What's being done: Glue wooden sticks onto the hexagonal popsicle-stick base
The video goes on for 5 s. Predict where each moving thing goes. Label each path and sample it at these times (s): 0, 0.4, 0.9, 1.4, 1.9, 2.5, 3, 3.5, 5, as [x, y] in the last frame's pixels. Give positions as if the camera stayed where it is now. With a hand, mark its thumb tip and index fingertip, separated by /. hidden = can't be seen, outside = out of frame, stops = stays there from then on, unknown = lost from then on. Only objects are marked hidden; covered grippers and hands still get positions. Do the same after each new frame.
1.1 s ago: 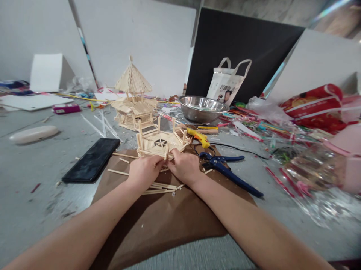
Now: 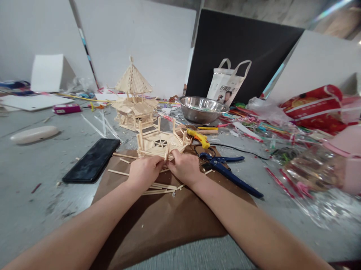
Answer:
right hand: [168, 161]/[173, 156] [168, 160]/[173, 156] [168, 160]/[173, 156] [168, 160]/[173, 156] [168, 160]/[173, 156] [168, 161]/[172, 156] [169, 160]/[172, 156] [170, 160]/[173, 157] [183, 154]/[180, 147]

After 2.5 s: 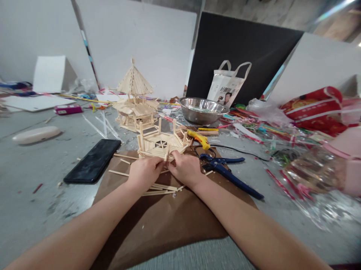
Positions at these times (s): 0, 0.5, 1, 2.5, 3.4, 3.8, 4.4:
right hand: [168, 162]/[172, 157] [169, 161]/[173, 157] [170, 161]/[173, 158] [184, 155]/[180, 148] [171, 162]/[172, 151] [170, 162]/[172, 154] [170, 162]/[172, 154]

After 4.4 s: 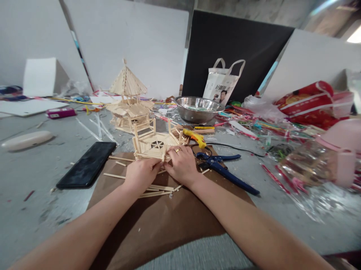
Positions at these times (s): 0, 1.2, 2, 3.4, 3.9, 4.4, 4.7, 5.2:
left hand: [161, 163]/[159, 166] [131, 139]/[129, 134] [147, 150]/[150, 147] [123, 137]/[131, 141] [125, 139]/[129, 143] [124, 140]/[126, 147] [127, 142]/[129, 147] [135, 147]/[132, 152]
right hand: [166, 162]/[168, 154] [176, 160]/[169, 151] [188, 147]/[183, 144] [189, 153]/[181, 147] [187, 156]/[180, 143] unknown

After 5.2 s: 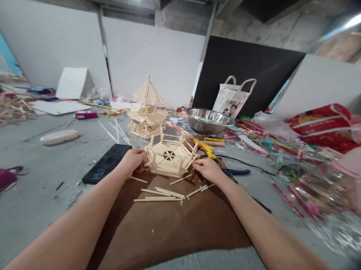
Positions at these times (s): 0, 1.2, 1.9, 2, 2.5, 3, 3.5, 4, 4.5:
left hand: [151, 152]/[148, 157] [153, 155]/[152, 156] [147, 144]/[149, 148] [147, 144]/[149, 148] [151, 146]/[150, 145] [149, 145]/[149, 152] [147, 143]/[148, 154] [146, 144]/[147, 154] unknown
right hand: [193, 165]/[190, 167] [191, 171]/[190, 167] [186, 169]/[189, 167] [187, 168]/[190, 166] [190, 160]/[190, 161] [190, 162]/[190, 162] [190, 165]/[191, 162] [189, 164]/[191, 159] [194, 160]/[197, 151]

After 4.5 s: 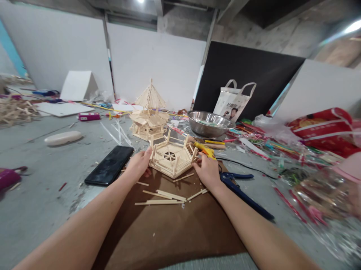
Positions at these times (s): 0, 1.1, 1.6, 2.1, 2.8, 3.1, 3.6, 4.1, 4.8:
right hand: [195, 163]/[198, 153] [190, 168]/[188, 167] [191, 169]/[188, 164] [191, 170]/[188, 165] [193, 167]/[190, 166] [195, 160]/[195, 163] [201, 173]/[198, 174] [201, 189]/[199, 188] [196, 193]/[198, 192]

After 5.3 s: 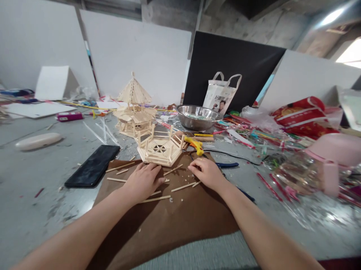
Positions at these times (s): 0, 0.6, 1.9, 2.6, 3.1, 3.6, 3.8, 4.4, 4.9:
blue-handled cutters: [220, 168] [232, 166] [229, 167] [239, 170] [220, 152] stops
left hand: [164, 178]/[162, 173] [154, 173]/[157, 170] [139, 165]/[136, 170] [156, 181]/[153, 184] [170, 202]/[177, 181] [160, 183]/[171, 176] [163, 184]/[172, 177] [166, 185]/[170, 177] [166, 184]/[171, 176]
right hand: [190, 167]/[190, 170] [202, 165]/[199, 164] [199, 170]/[197, 169] [207, 162]/[204, 159] [203, 158]/[201, 160] [195, 141]/[194, 142] [188, 136]/[186, 136] [172, 132]/[173, 133] [173, 127]/[174, 128]

